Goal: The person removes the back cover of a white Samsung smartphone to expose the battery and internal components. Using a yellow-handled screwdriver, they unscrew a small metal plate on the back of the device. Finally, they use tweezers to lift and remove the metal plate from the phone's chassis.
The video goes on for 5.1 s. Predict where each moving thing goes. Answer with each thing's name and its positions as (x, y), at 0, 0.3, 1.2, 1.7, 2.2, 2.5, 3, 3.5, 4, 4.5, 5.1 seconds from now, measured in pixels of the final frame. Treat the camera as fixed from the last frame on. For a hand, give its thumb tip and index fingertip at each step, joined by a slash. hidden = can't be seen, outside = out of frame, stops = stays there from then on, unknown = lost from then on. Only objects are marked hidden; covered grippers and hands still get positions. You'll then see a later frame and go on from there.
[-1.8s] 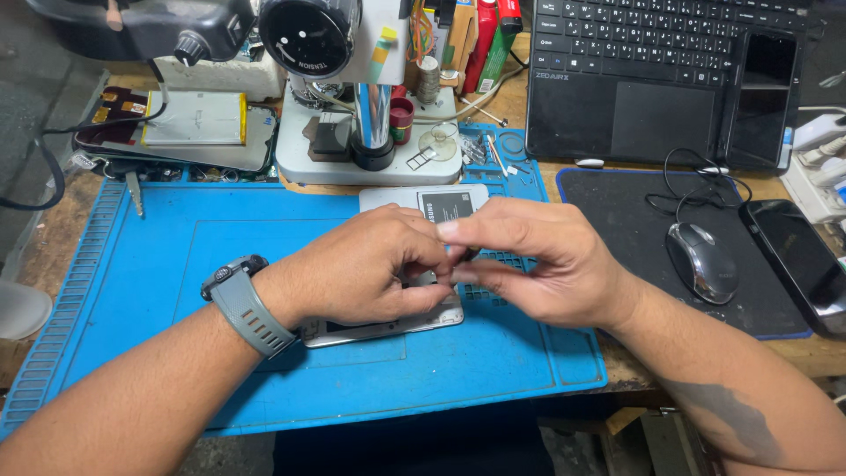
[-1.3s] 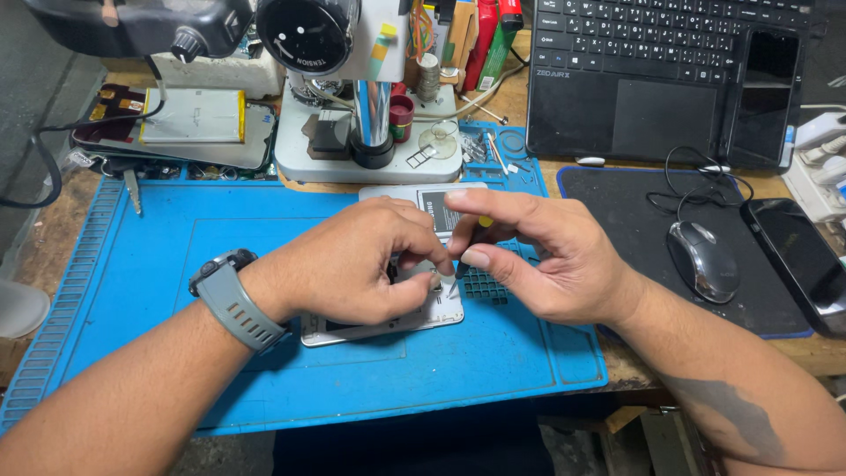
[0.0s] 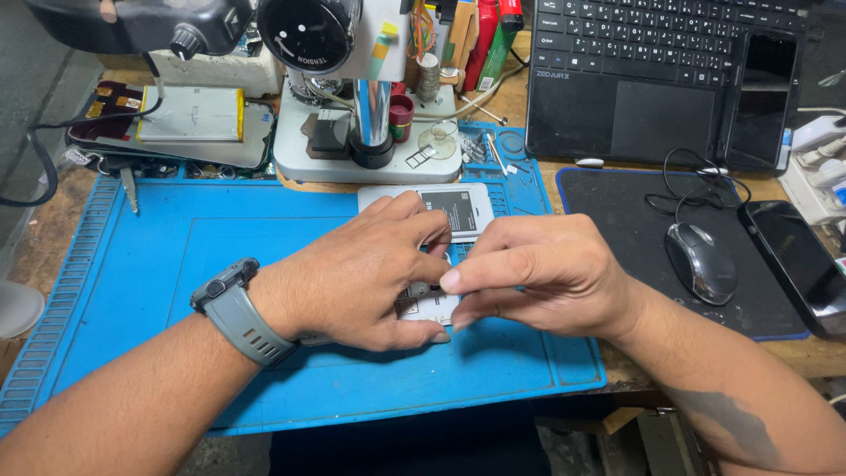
black screwdriver with yellow cap: hidden hidden (459, 293) (468, 275) (463, 286) (463, 275) (464, 277) (465, 280) (471, 270) (469, 266) (421, 292)
white smartphone with exposed back: (403, 304) (403, 303) (381, 297) (378, 298) (378, 297) (376, 298) (376, 298) (389, 290) (393, 287) (383, 290) (374, 291)
left hand: (438, 342)/(441, 296) (435, 340)/(435, 295) (412, 287)/(426, 263) (409, 272)/(426, 248) (408, 276)/(431, 256) (409, 283)/(433, 264) (413, 292)/(437, 270) (446, 323)/(453, 300) (447, 317)/(446, 302) (433, 312)/(445, 284) (357, 345)/(382, 253)
right hand: (467, 318)/(453, 282) (476, 314)/(450, 298) (470, 310)/(445, 270) (470, 298)/(441, 252) (481, 305)/(451, 264) (470, 298)/(445, 241) (466, 294)/(446, 249) (470, 297)/(446, 252) (472, 293)/(448, 256) (467, 281)/(455, 232) (436, 298)/(430, 262)

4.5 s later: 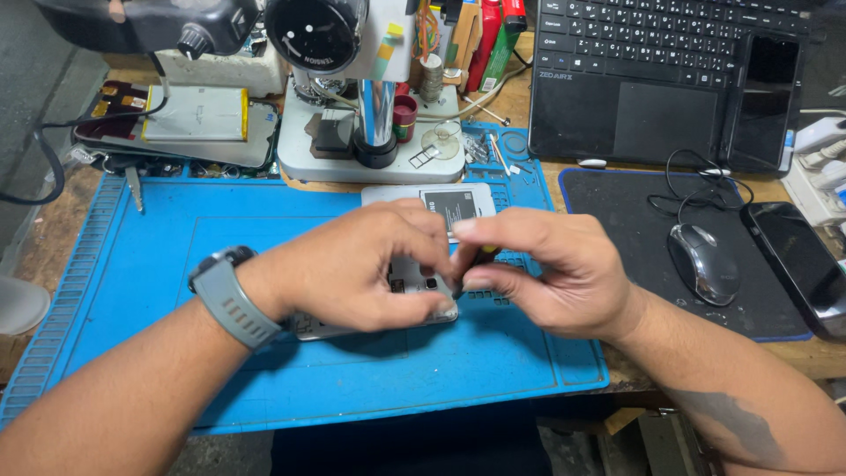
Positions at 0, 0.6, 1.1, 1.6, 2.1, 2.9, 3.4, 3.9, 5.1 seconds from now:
black screwdriver with yellow cap: (473, 267) (426, 293) (428, 295) (434, 292) (428, 294) (430, 288) (446, 276) (437, 283) (432, 278)
left hand: (437, 313)/(448, 285) (361, 345)/(386, 254) (386, 343)/(405, 264) (393, 340)/(414, 256) (393, 340)/(405, 260) (407, 312)/(413, 270) (418, 315)/(419, 306) (427, 322)/(412, 297) (422, 319)/(405, 293)
right hand: (471, 282)/(460, 233) (440, 298)/(434, 262) (439, 303)/(437, 268) (444, 296)/(439, 261) (422, 314)/(420, 277) (437, 298)/(422, 253) (434, 296)/(424, 249) (442, 299)/(423, 249) (441, 291)/(426, 247)

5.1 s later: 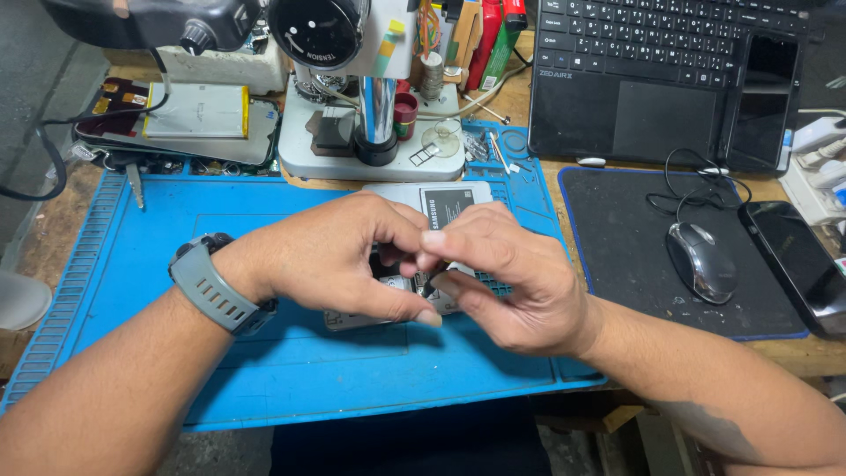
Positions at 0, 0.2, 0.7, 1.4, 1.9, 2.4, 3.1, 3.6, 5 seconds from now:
black screwdriver with yellow cap: (434, 276) (436, 282) (437, 283) (436, 280) (436, 278) (439, 271) (501, 208) (503, 268) (467, 279)
left hand: (423, 317)/(406, 291) (425, 318)/(410, 288) (422, 317)/(413, 288) (422, 317)/(413, 291) (423, 314)/(418, 288) (430, 318)/(413, 284) (397, 311)/(400, 303) (410, 341)/(399, 268) (396, 448)/(388, 416)
right hand: (442, 289)/(427, 245) (439, 295)/(426, 251) (442, 297)/(428, 250) (445, 293)/(431, 249) (447, 288)/(431, 249) (446, 286)/(431, 237) (496, 217)/(475, 162) (496, 286)/(483, 266) (468, 293)/(469, 274)

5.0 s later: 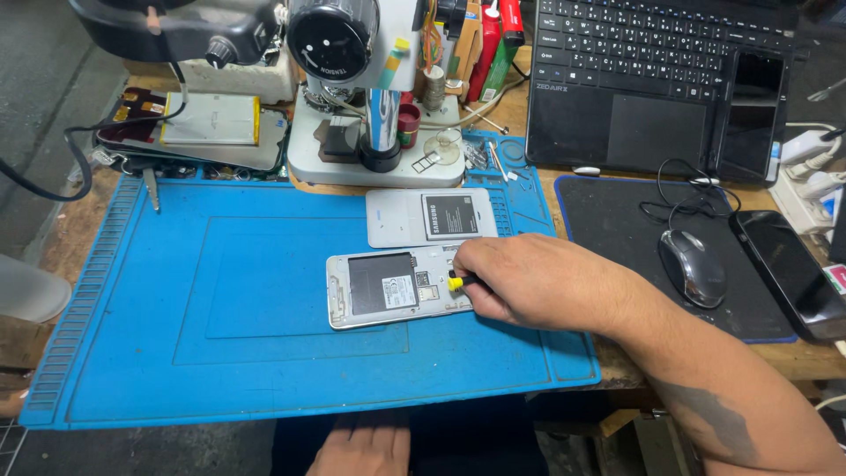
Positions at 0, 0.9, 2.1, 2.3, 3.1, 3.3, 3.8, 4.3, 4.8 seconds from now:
black screwdriver with yellow cap: (469, 280) (470, 269) (473, 271) (475, 272) (475, 270) (476, 270) (476, 274) (496, 209) (528, 188)
wooden drawer: hidden (350, 462) (379, 473) stops
left hand: (399, 449)/(391, 418) outside (298, 435)/(292, 440) (297, 432)/(308, 411) (301, 431)/(316, 417) (304, 435)/(313, 418) (299, 472)/(318, 428) (371, 349)/(372, 329) (414, 168)/(410, 156)
right hand: (470, 294)/(471, 276) (467, 290)/(467, 271) (468, 288)/(466, 276) (468, 289)/(466, 276) (468, 289)/(466, 278) (468, 290)/(466, 278) (467, 294)/(463, 281) (485, 224)/(478, 218) (500, 195)/(503, 177)

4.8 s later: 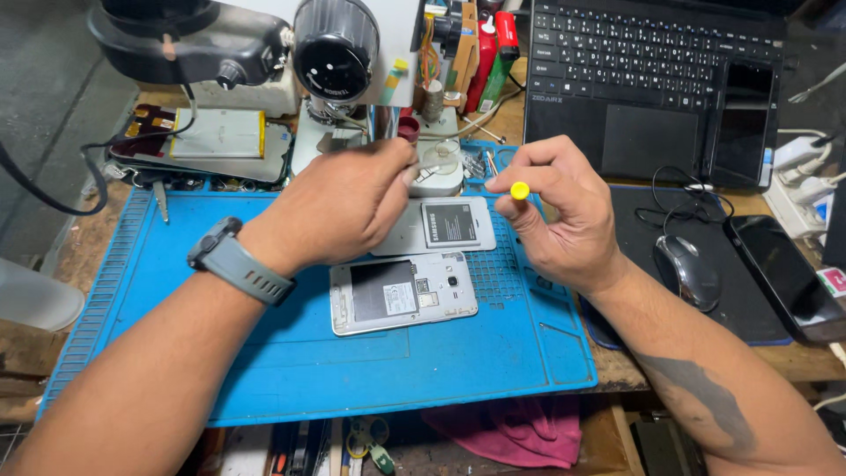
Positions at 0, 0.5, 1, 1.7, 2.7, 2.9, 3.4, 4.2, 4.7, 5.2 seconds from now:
black screwdriver with yellow cap: (521, 196) (500, 222) (498, 220) hidden (515, 224) stops
metal tweezers: hidden (421, 144) (459, 196) (483, 193) (544, 284) (541, 288) (539, 288) (542, 272) (559, 268) (555, 270)
left hand: (412, 177)/(408, 165) (406, 168)/(419, 152) (436, 206)/(453, 183) (442, 278)/(409, 221) (398, 247)/(404, 229) (392, 248)/(401, 231) (399, 265)/(410, 258) (446, 300)/(441, 288) (401, 233)/(387, 231) (405, 257)/(420, 243)
right hand: (494, 202)/(497, 185) (481, 235)/(481, 213) (479, 230)/(480, 198) (492, 202)/(490, 187) (521, 287)/(499, 287) (520, 292)/(502, 293) (516, 294)/(494, 291) (534, 277)/(503, 275) (551, 278)/(522, 274) (546, 284)/(519, 276)

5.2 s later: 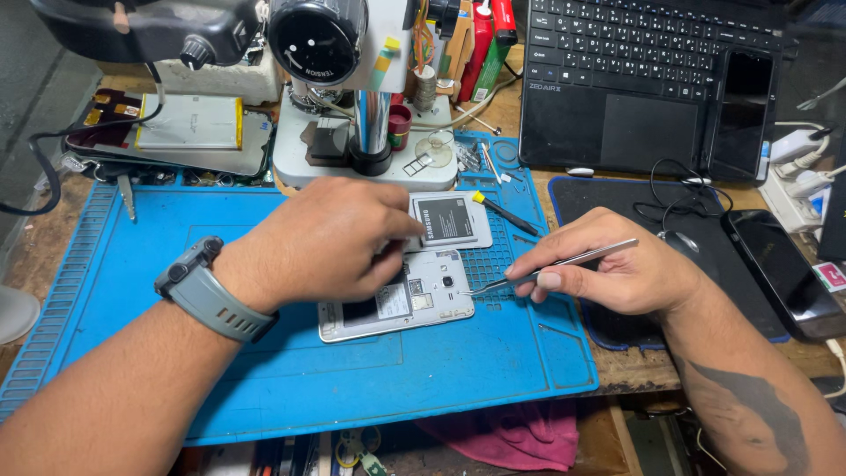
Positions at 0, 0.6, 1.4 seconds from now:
white smartphone with exposed back: (395, 295) (423, 300) (428, 299)
left hand: (395, 255)/(411, 240) (427, 317)/(455, 305) (471, 316)/(456, 294)
right hand: (545, 283)/(516, 274) (546, 271)/(515, 267) (564, 261)/(527, 264)

